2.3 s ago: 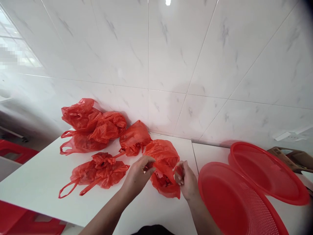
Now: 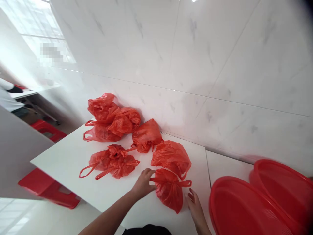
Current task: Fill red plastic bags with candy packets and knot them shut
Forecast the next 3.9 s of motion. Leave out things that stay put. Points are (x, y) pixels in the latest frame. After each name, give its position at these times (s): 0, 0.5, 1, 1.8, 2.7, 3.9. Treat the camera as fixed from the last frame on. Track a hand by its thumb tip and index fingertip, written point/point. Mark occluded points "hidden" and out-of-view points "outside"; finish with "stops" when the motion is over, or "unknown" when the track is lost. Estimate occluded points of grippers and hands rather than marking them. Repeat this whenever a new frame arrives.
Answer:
filled red plastic bag: (169, 189) (152, 192) (116, 152) stops
left hand: (155, 189)/(157, 174) (148, 179)/(148, 181) (117, 157)/(111, 149) (172, 158)/(175, 144) (176, 161)/(175, 159) (166, 180)/(167, 179)

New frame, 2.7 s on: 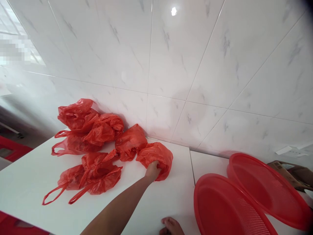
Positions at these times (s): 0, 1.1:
left hand: (161, 166)/(161, 164) (151, 189)/(152, 187)
right hand: (163, 215)/(163, 223) (166, 196)/(164, 194)

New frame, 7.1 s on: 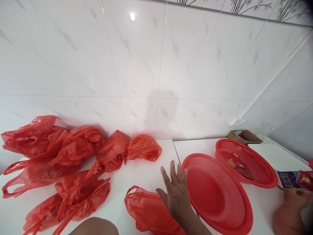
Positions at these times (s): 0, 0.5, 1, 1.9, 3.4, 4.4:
right hand: (161, 185)/(162, 168) (161, 187)/(162, 168) (187, 172)/(176, 168) (195, 173)/(177, 168) (177, 178)/(176, 187) (167, 194)/(163, 175)

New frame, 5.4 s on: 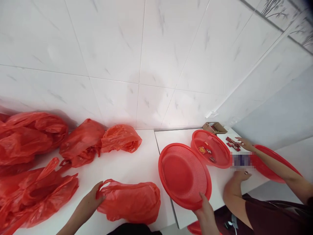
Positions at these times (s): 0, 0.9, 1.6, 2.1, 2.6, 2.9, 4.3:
red plastic bag: (130, 202) (127, 198) (114, 200) (108, 207) (112, 203) (118, 196) (126, 180)
red plastic basket: (184, 176) (201, 140) stops
red plastic basket: (211, 149) (211, 150) (174, 148) (144, 168) (183, 166) (184, 180) (186, 179)
handful of candy packets: (206, 152) (206, 152) (206, 152) (206, 152) (206, 152) (206, 152) (180, 172)
left hand: (104, 194)/(102, 182) (98, 195)/(98, 187) (89, 187)/(83, 186) (84, 195)/(82, 193) (92, 182)/(93, 185) (99, 175)/(98, 176) (107, 179)/(105, 180)
right hand: (197, 188)/(197, 187) (217, 157)/(210, 157) (195, 165)/(194, 163) (170, 179)/(171, 179) (194, 183)/(196, 186) (189, 202)/(189, 208) (177, 171)/(182, 166)

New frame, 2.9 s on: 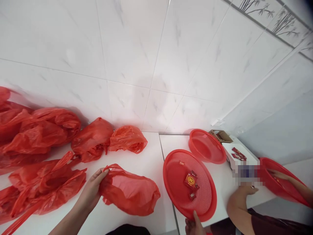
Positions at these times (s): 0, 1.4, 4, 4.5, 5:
red plastic bag: (130, 191) (137, 178) (136, 179) (138, 177) (136, 176)
handful of candy packets: (191, 182) (183, 176) (142, 174) (135, 173) (135, 173)
left hand: (111, 171)/(109, 172) (117, 175)/(115, 176) (124, 170)/(121, 176) (124, 171)/(121, 176) (121, 169)/(119, 173)
right hand: (192, 207)/(191, 215) (181, 176)/(186, 171) (147, 175)/(146, 163) unknown

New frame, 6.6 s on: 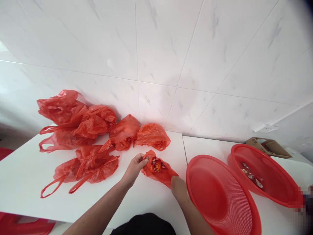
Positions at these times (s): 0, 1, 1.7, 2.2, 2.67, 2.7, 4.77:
red plastic bag: (158, 170) (160, 160) (159, 172) (162, 173) (162, 174) (162, 174) (118, 180)
left hand: (149, 159)/(148, 161) (146, 145)/(146, 145) (160, 159)/(163, 157) (160, 169)/(162, 169) (158, 164)/(158, 165) (158, 164)/(158, 166) (114, 177)/(118, 175)

